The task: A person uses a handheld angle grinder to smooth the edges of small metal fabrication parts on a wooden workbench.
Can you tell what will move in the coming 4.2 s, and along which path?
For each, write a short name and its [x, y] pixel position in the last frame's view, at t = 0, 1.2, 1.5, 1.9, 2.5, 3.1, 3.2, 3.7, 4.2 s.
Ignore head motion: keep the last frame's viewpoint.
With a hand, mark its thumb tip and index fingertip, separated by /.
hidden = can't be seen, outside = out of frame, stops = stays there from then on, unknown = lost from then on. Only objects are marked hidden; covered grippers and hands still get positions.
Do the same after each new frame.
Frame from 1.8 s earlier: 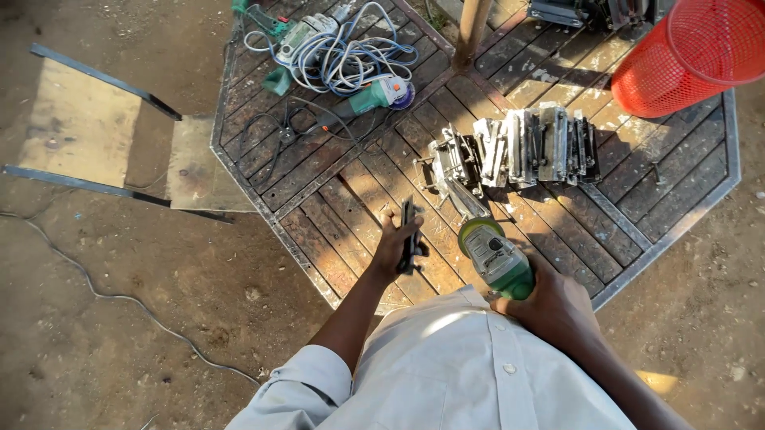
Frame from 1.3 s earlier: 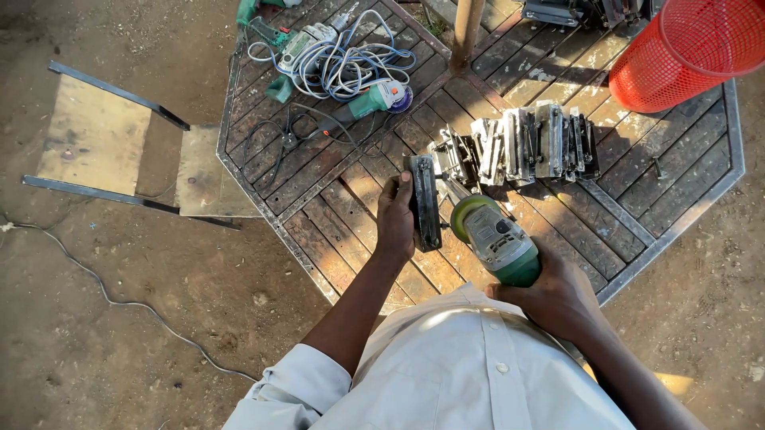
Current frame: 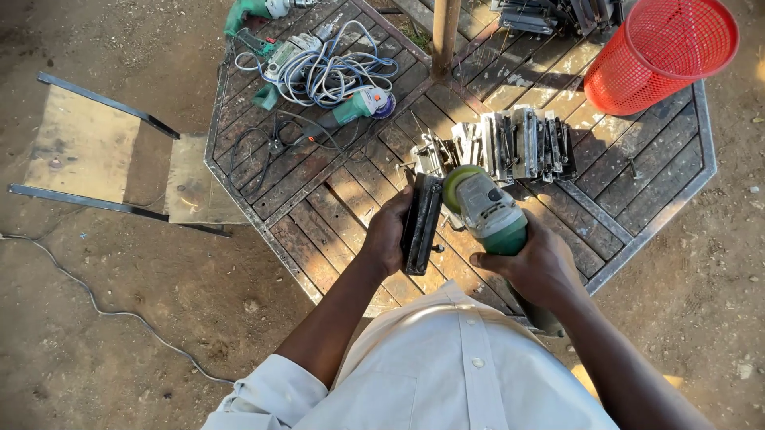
green angle grinder with yellow-green disc: [494, 223] [489, 238] [494, 227] [490, 232] [498, 217] [501, 212] [497, 211] [510, 230] [492, 222]
dark metal latch part: [421, 225] [417, 209] [417, 215] [420, 216] [412, 224] [409, 218] [410, 224] [420, 197] [426, 153]
left hand: [411, 192]/[421, 198] [407, 174]/[419, 178] [410, 183]/[417, 188] [412, 182]/[420, 188] [421, 190]/[426, 198] [411, 182]/[417, 191] [415, 189]/[419, 198] [399, 172]/[414, 168] [414, 158]/[418, 147]
right hand: [477, 261]/[503, 228] [476, 283]/[495, 253] [477, 267]/[506, 226] [473, 271]/[504, 231] [480, 258]/[506, 218] [485, 254]/[509, 213] [485, 256]/[510, 213] [477, 257]/[490, 228] [467, 264]/[466, 232]

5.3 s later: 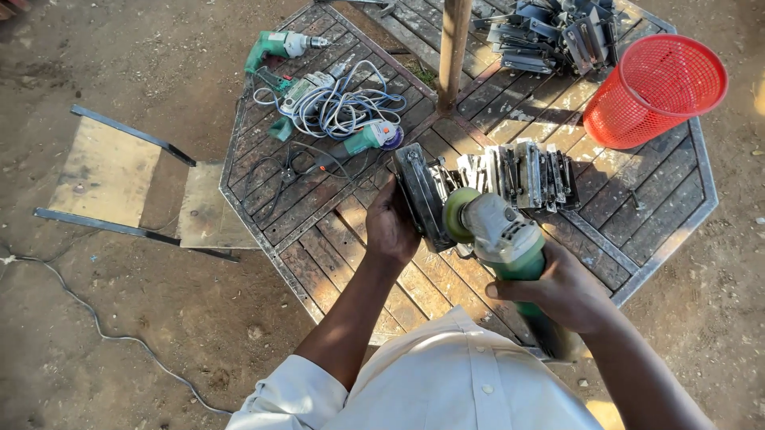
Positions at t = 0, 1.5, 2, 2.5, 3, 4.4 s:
green angle grinder with yellow-green disc: [514, 253] [491, 276] [499, 263] [513, 270] [514, 234] [506, 228]
dark metal latch part: [423, 197] [415, 198] [424, 184] [443, 211] [445, 233] [450, 239]
left hand: [396, 177]/[413, 171] [389, 180]/[406, 169] [395, 180]/[410, 166] [431, 190]/[436, 192] [447, 210]/[447, 225] [450, 213]/[452, 227]
right hand: [496, 289]/[506, 253] [485, 318]/[498, 279] [472, 297]/[477, 273] [486, 312]/[489, 276] [496, 278]/[523, 244] [493, 264]/[521, 230]

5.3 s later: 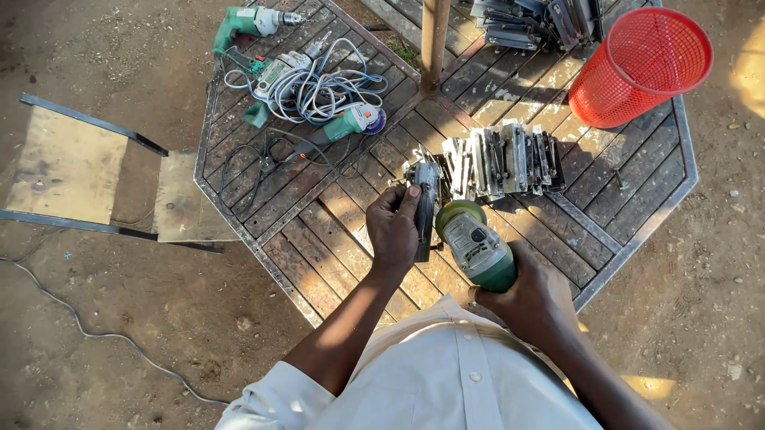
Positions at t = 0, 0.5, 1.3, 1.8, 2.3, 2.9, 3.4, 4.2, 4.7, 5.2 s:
green angle grinder with yellow-green disc: [484, 257] [476, 278] [483, 285] [503, 277] [499, 282] [483, 287] [517, 258] [506, 255] [504, 255] [518, 226]
dark metal latch part: [423, 210] [418, 202] [398, 193] [406, 195] [405, 196] [416, 205] [411, 231] [404, 219] [399, 238] [441, 220]
left hand: [416, 187]/[422, 199] [404, 183]/[412, 198] [371, 181]/[380, 183] [378, 184]/[393, 176] [377, 180]/[394, 174] [370, 165]/[386, 175] [423, 243]/[421, 226] [397, 225]/[400, 215] [405, 226]/[397, 228] [486, 273]/[486, 256]
right hand: [472, 293]/[499, 260] [470, 317]/[490, 284] [474, 328]/[483, 289] [479, 316]/[483, 280] [480, 330]/[481, 292] [470, 332]/[476, 295] [485, 291]/[503, 266] [480, 290]/[497, 271] [480, 286]/[493, 269] [487, 238]/[498, 221]

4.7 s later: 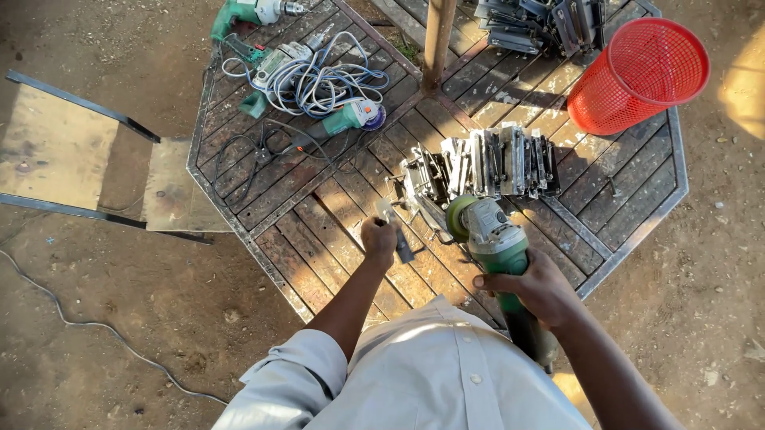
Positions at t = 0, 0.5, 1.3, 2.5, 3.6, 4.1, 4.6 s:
green angle grinder with yellow-green disc: [502, 254] [518, 226] [439, 199] [425, 258] [398, 248] [410, 248] [440, 253]
dark metal latch part: [396, 234] [438, 218] [438, 218] [438, 218] [438, 218] hidden hidden
left hand: [402, 222]/[395, 224] [484, 272]/[484, 256] [480, 224]/[474, 230] [464, 279]/[457, 283] [417, 300]/[400, 281] [432, 306]/[413, 290] [456, 317]/[435, 299]
right hand: [477, 284]/[490, 268] [488, 237]/[498, 220] [456, 277]/[476, 238] [442, 334]/[454, 303] [406, 339]/[414, 322] [428, 260]/[431, 241] [451, 227]/[440, 219]

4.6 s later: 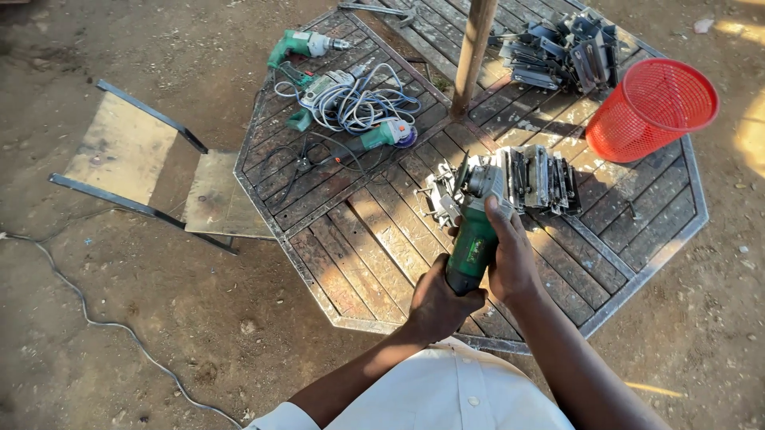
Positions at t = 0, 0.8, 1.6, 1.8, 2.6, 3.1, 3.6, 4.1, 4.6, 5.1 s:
left hand: [487, 296]/[466, 282] [493, 269]/[475, 261] [489, 219]/[498, 231] [486, 231]/[492, 238] [504, 239]/[499, 246] [496, 232]/[492, 245] [495, 233]/[493, 246] [497, 229]/[491, 242] [497, 230]/[491, 243] [513, 245]/[491, 238]
right hand: [490, 200]/[477, 201] [488, 200]/[487, 194] [484, 199]/[487, 185] [481, 194]/[496, 183] [519, 180]/[494, 185] [515, 173]/[488, 187] [519, 171]/[486, 192] [518, 174]/[485, 185] [518, 175]/[485, 189] [519, 168]/[488, 170]

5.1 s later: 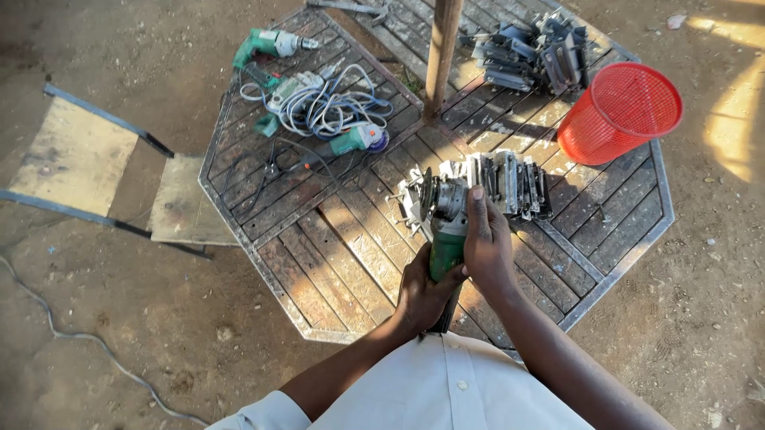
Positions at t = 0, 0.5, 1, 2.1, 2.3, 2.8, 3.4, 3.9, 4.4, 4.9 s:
green angle grinder with yellow-green disc: [448, 241] [406, 258] [286, 234] [317, 182] stops
red plastic mesh basket: [619, 113] [619, 113] [619, 113] [619, 113] [619, 113] [659, 119] [625, 130] [626, 139] stops
dark metal latch part: hidden hidden hidden hidden hidden [547, 161] [547, 161] [547, 161] [528, 162] [484, 204]
left hand: [473, 267]/[453, 257] [410, 284]/[382, 268] [264, 245]/[267, 225] [325, 197]/[306, 176] [399, 239]/[390, 221] [509, 261]/[504, 254] [549, 268]/[543, 264] [529, 259]/[520, 255] [507, 272]/[499, 266] [462, 233]/[447, 227]
right hand: [474, 191]/[447, 188] [430, 222]/[416, 222] [360, 249]/[353, 251] [385, 282]/[383, 296] [438, 245]/[436, 256] [685, 119]/[667, 143] [622, 158]/[619, 161] [633, 159]/[624, 162] [507, 182]/[532, 180] [464, 225]/[482, 212]

